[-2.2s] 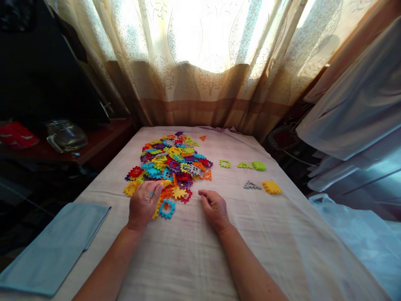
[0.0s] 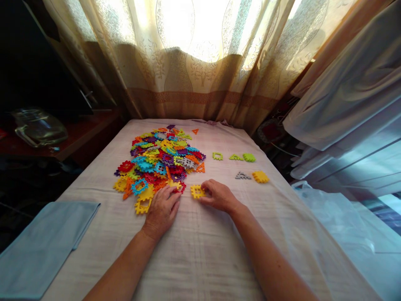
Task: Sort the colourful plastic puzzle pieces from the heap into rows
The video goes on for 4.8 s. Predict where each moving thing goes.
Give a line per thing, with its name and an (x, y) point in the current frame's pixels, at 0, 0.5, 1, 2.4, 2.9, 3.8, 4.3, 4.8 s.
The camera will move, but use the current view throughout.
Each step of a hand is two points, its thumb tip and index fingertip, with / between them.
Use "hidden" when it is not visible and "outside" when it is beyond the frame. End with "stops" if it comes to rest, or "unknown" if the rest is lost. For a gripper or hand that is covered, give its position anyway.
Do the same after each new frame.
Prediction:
yellow square piece with window grid: (197, 191) (198, 193) (214, 182) (222, 174) stops
solid yellow square piece: (146, 194) (146, 194) (146, 194) (146, 194) (155, 194) (176, 195) (186, 204) (194, 199)
left hand: (177, 201)/(182, 194) (178, 201)/(183, 195) (177, 201)/(183, 195) (177, 201)/(182, 195) (165, 196)/(167, 190) (172, 189)/(171, 190) (184, 197)/(183, 200) (183, 199)/(183, 196)
right hand: (200, 199)/(200, 190) (198, 200)/(197, 188) (215, 188)/(215, 177) (225, 179)/(219, 172) (212, 192)/(207, 188) (200, 200)/(199, 186) (189, 213)/(188, 193) (198, 207)/(196, 191)

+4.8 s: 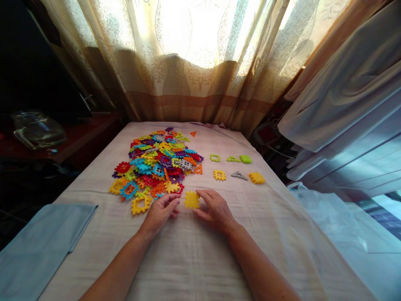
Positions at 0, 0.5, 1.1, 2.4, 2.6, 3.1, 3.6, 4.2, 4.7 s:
solid yellow square piece: (192, 200) (259, 175) (256, 175) (256, 176) (256, 176) (256, 176) hidden hidden hidden
solid yellow square piece: (173, 187) (173, 187) (173, 187) (173, 187) (172, 187) (180, 190) (248, 175) (258, 174) (254, 175)
blue square frame piece: (130, 190) (130, 190) (130, 190) (135, 191) (131, 189) (141, 191) (166, 198) (161, 198) (160, 203)
left hand: (181, 200)/(181, 197) (182, 202)/(183, 200) (182, 202)/(183, 201) (141, 186)/(144, 184) (131, 184)/(133, 179) (149, 188)/(150, 183) (169, 202)/(170, 189) (147, 199)/(149, 190) (157, 207)/(158, 197)
right hand: (196, 208)/(194, 192) (261, 180)/(261, 170) (263, 181)/(256, 172) (186, 190)/(184, 186) (168, 193)/(177, 182) (184, 196)/(186, 190) (248, 181)/(251, 176) (257, 178)/(263, 175) (246, 177)/(245, 172)

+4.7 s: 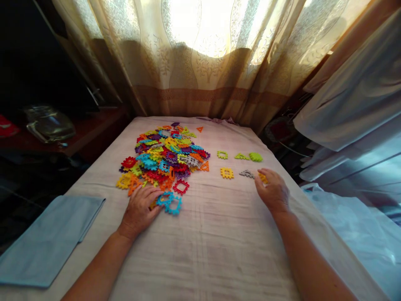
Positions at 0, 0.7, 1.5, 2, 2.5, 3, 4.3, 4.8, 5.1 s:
blue square frame piece: (165, 199) (188, 199) (215, 195) (248, 190) (249, 190) (250, 191) (250, 191) hidden hidden
blue square frame piece: (174, 205) (174, 205) (174, 205) (174, 205) (174, 205) (176, 208) (254, 186) (250, 189) (251, 189)
left hand: (162, 203)/(164, 193) (187, 201)/(187, 191) (192, 199)/(193, 190) (179, 191)/(180, 186) (169, 209)/(170, 195) (175, 219)/(176, 200) (195, 209)/(200, 196) stops
right hand: (257, 176)/(256, 171) (195, 201)/(192, 195) (219, 198)/(217, 188) (252, 191)/(253, 186) (247, 194)/(245, 186) (229, 199)/(223, 194) (260, 186)/(258, 183) (255, 186)/(254, 184) (247, 191)/(252, 186)

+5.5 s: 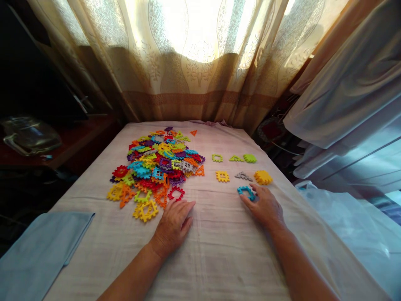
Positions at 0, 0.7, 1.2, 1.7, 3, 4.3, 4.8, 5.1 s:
orange square frame piece: (161, 198) (159, 189) (173, 187) (188, 195) (188, 195) (187, 195) (192, 192) (215, 194)
left hand: (190, 217)/(195, 204) (163, 187)/(159, 185) (167, 190)/(166, 189) (179, 199)/(183, 194) (177, 196)/(180, 192) (182, 202)/(182, 187) (180, 200)/(181, 185) (178, 199)/(181, 186)
right hand: (243, 193)/(249, 185) (203, 193)/(198, 189) (203, 192)/(198, 189) (198, 194)/(194, 192) (196, 197)/(193, 195) (193, 203)/(191, 191) (198, 201)/(200, 194) (216, 201)/(222, 198)

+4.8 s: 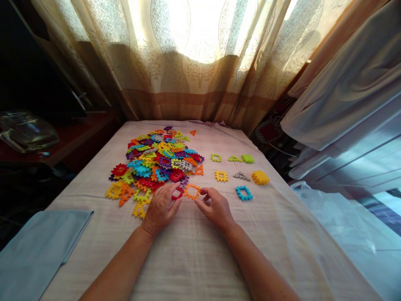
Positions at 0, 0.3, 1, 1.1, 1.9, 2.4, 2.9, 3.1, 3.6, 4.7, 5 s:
orange square frame piece: (192, 191) (214, 193) (221, 193) (224, 193) stops
red square piece with window grid: (177, 176) (177, 176) (177, 176) (177, 176) (177, 176) (178, 176) (193, 186) (203, 196) (204, 196) (211, 196) (210, 196)
left hand: (180, 198)/(181, 184) (178, 197)/(181, 185) (170, 195)/(176, 188) (168, 194)/(173, 188) (173, 187)/(175, 183) (175, 182)/(174, 183) (186, 185)/(187, 185) (196, 191)/(197, 194) (202, 202)/(200, 190) (204, 202)/(203, 198) (204, 201)/(202, 200)
right hand: (198, 200)/(199, 193) (215, 200)/(220, 197) (220, 200)/(222, 197) (222, 199)/(223, 197) (224, 199)/(222, 194) (225, 200)/(221, 197) (225, 200)/(221, 197) (225, 200)/(220, 197) (224, 200)/(220, 197) (220, 202)/(215, 199) (217, 200)/(214, 197)

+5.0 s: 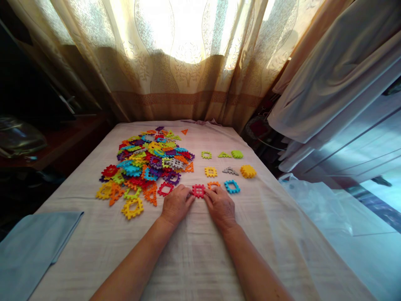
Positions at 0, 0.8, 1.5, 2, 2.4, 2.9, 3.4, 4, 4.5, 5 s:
red square frame piece: (165, 189) (165, 189) (179, 188) (189, 190) (197, 188) stops
left hand: (193, 196)/(191, 196) (167, 196)/(164, 195) (170, 190)/(171, 195) (185, 194)/(186, 201) (185, 198)/(187, 195) (191, 205)/(195, 194) stops
right hand: (205, 194)/(202, 192) (211, 192)/(207, 190) (198, 198)/(194, 196) (196, 196)/(195, 195) (203, 191)/(203, 191) (203, 192)/(203, 193) stops

